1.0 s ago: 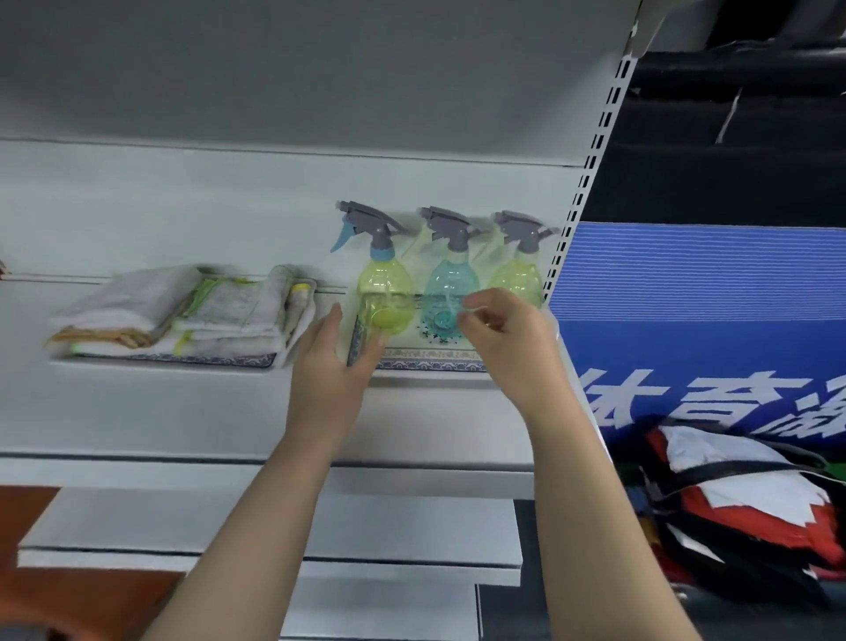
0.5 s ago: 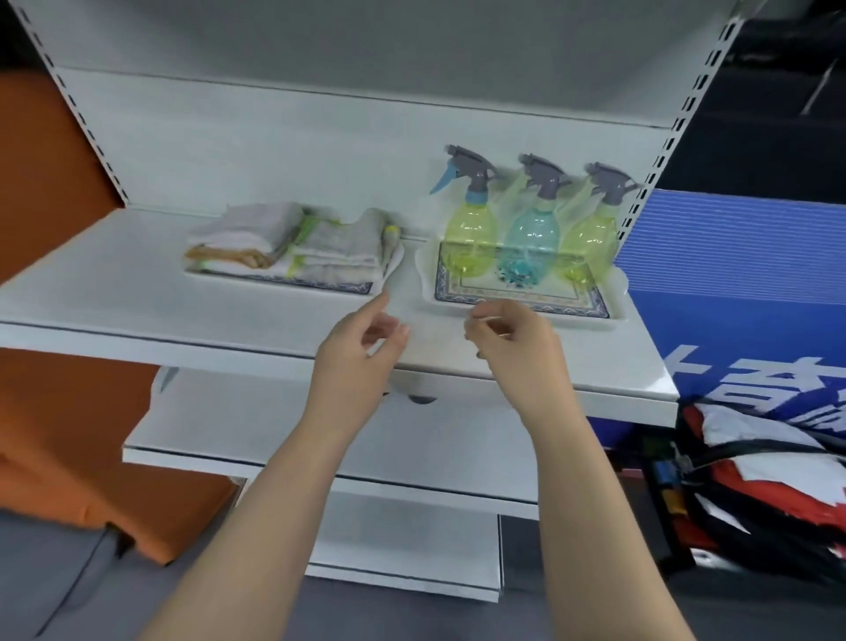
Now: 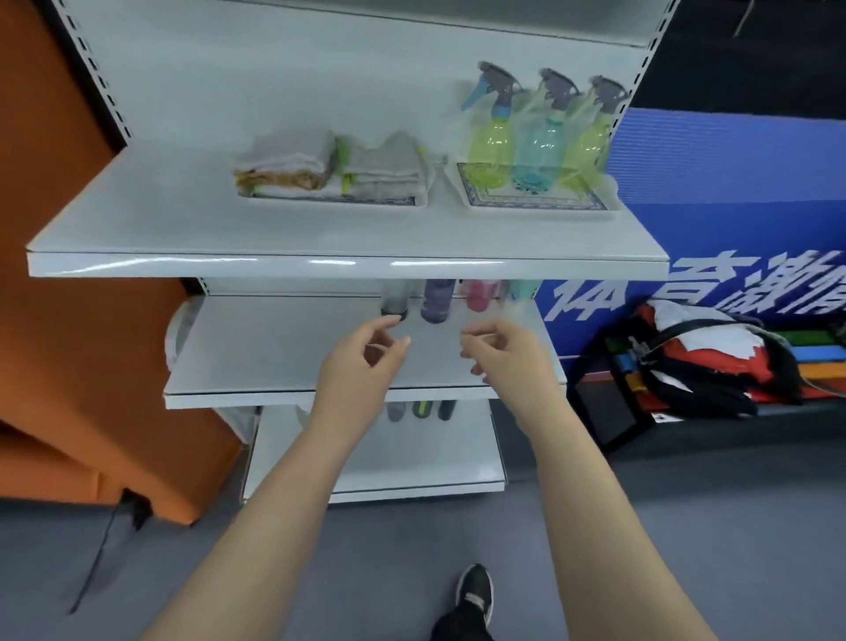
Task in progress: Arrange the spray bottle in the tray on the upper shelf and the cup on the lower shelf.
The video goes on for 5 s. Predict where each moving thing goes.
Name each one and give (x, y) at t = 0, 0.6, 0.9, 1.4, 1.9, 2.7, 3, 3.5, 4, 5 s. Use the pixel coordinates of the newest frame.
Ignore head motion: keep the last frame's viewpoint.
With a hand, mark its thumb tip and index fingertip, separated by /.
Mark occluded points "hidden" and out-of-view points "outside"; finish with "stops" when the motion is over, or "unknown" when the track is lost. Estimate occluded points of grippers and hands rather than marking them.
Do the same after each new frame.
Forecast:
clear bottle with black lid: (394, 299) (394, 299) (394, 299) (394, 299) (386, 287) (343, 275) stops
purple water bottle with white cap: (438, 299) (438, 299) (438, 299) (438, 299) (426, 284) (392, 277) stops
pink cup with lid: (481, 293) (481, 293) (481, 293) (481, 293) (481, 293) (481, 293) (481, 293) (481, 293) (485, 290) (432, 291)
mint green and white tumbler: (522, 292) (522, 292) (522, 292) (522, 292) (522, 292) (522, 292) (522, 292) (522, 292) (520, 288) (472, 284)
left hand: (405, 336)/(404, 319) (408, 330)/(399, 312) (398, 316)/(366, 292) (406, 308)/(370, 284) (399, 299)/(371, 277) (343, 299)/(334, 289) (415, 303)/(418, 303) (484, 306)/(447, 275) (494, 298)/(463, 259) (442, 297)/(416, 275)
right hand: (467, 337)/(461, 333) (483, 335)/(480, 330) (459, 329)/(470, 313) (428, 313)/(447, 295) (410, 307)/(421, 296) (389, 317)/(403, 314) (440, 321)/(455, 327) (512, 310)/(533, 309) (502, 296)/(523, 288) (454, 296)/(478, 287)

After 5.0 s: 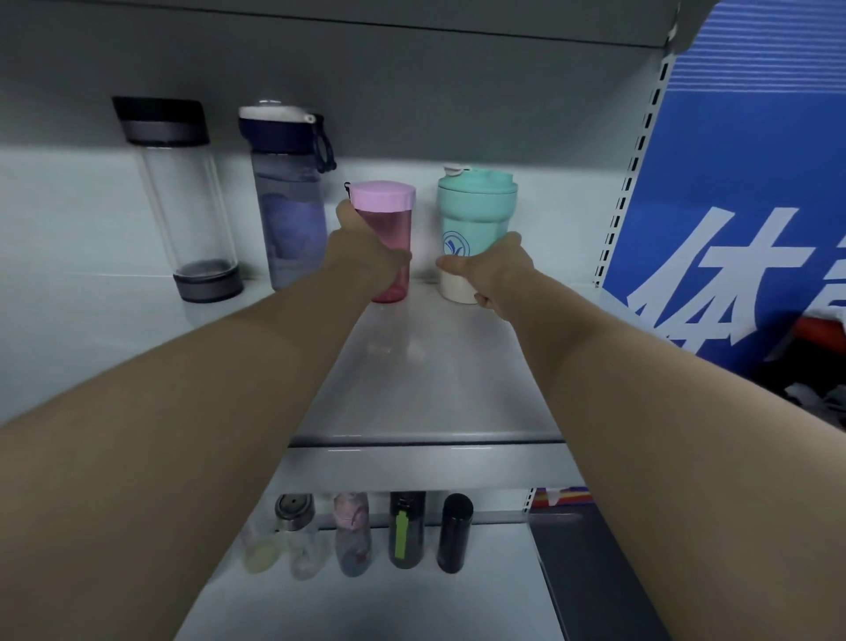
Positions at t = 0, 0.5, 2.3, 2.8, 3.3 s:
left hand: (407, 250)/(352, 208) (386, 252)/(377, 248) (232, 574)/(251, 554) (324, 579)/(336, 559) (318, 607)/(327, 580)
right hand: (435, 254)/(487, 247) (454, 288)/(462, 287) (311, 563)/(309, 564) (439, 527)/(477, 492) (446, 515)/(456, 488)

